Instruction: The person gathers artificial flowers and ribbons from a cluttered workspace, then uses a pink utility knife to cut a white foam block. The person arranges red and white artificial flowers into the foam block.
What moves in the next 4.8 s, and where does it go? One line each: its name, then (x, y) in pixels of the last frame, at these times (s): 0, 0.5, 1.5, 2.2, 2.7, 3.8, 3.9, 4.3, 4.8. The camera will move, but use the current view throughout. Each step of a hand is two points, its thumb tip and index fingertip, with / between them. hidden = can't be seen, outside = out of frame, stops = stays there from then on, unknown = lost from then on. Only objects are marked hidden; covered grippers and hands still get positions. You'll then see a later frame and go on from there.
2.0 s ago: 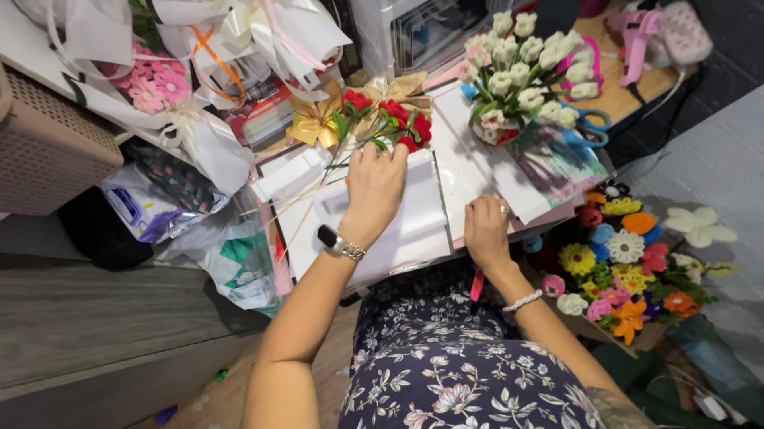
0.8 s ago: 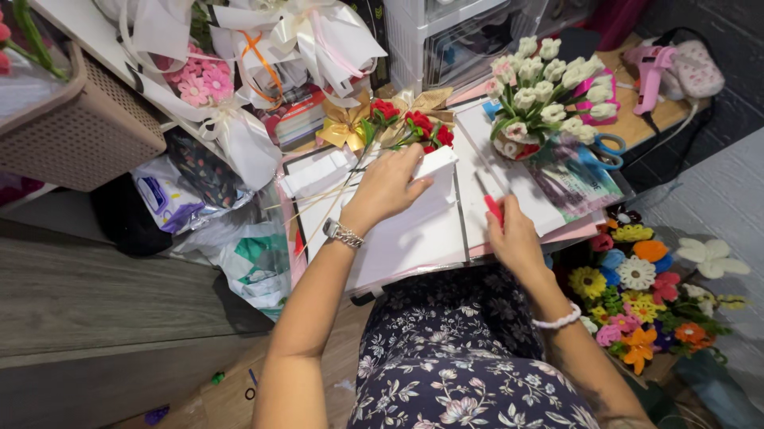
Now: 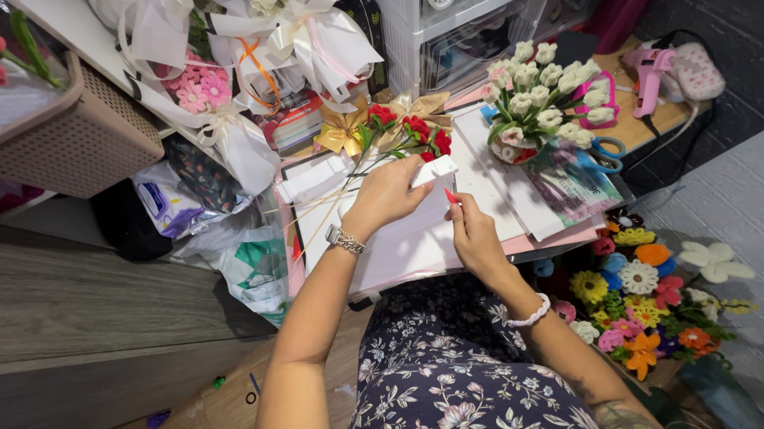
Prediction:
right hand: (453, 205)/(451, 199) (457, 206)/(447, 212) (459, 206)/(459, 219) (457, 207)/(460, 218) (452, 203)/(456, 214) (454, 204)/(461, 218) (453, 201)/(462, 216) (457, 207)/(466, 220) (458, 209)/(466, 222)

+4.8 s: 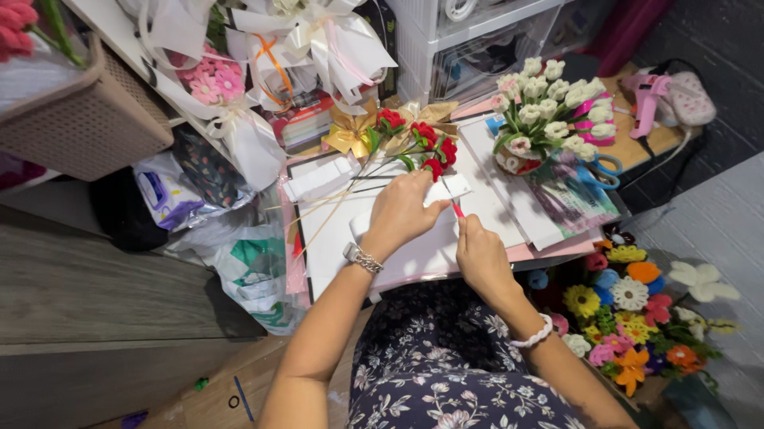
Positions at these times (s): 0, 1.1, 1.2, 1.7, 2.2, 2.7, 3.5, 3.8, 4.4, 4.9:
long white foam block: (411, 205) (407, 202) (409, 206) (410, 204) (411, 207) (410, 203) (409, 204) (411, 202) (409, 188) (410, 202)
left hand: (447, 203)/(426, 191) (445, 200)/(423, 189) (445, 201)/(425, 188) (448, 202)/(427, 189) (448, 202)/(426, 189) (447, 201)/(428, 186) (446, 199)/(426, 184) (447, 198)/(424, 186) (441, 190)/(417, 182) (446, 198)/(441, 172)
right hand: (459, 219)/(466, 232) (455, 211)/(464, 224) (457, 214)/(467, 226) (460, 213)/(469, 228) (455, 210)/(464, 222) (450, 204)/(459, 217) (448, 208)/(456, 221) (456, 222)/(464, 233) (452, 218)/(457, 225) (450, 219)/(456, 228)

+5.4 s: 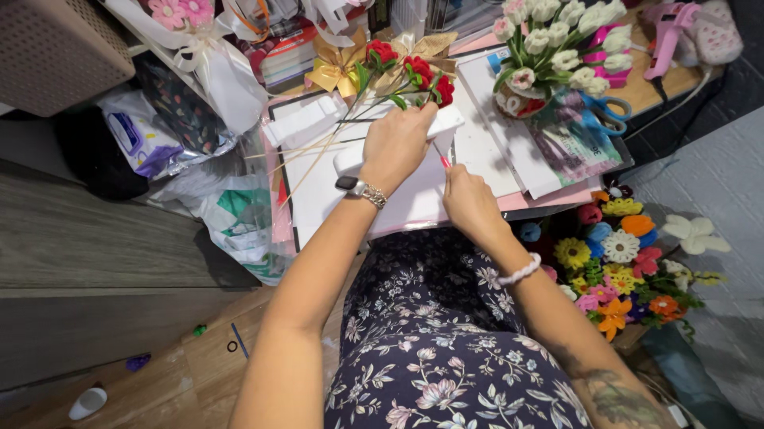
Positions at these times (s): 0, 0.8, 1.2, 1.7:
pink utility knife: (446, 163) (451, 171) (456, 180) (448, 167)
left hand: (423, 135)/(426, 121) (426, 135)/(433, 123) (441, 135)/(440, 122) (437, 136)/(439, 127)
right hand: (447, 170)/(453, 180) (453, 179)/(459, 187) (456, 190)/(462, 182) (464, 198)/(453, 168)

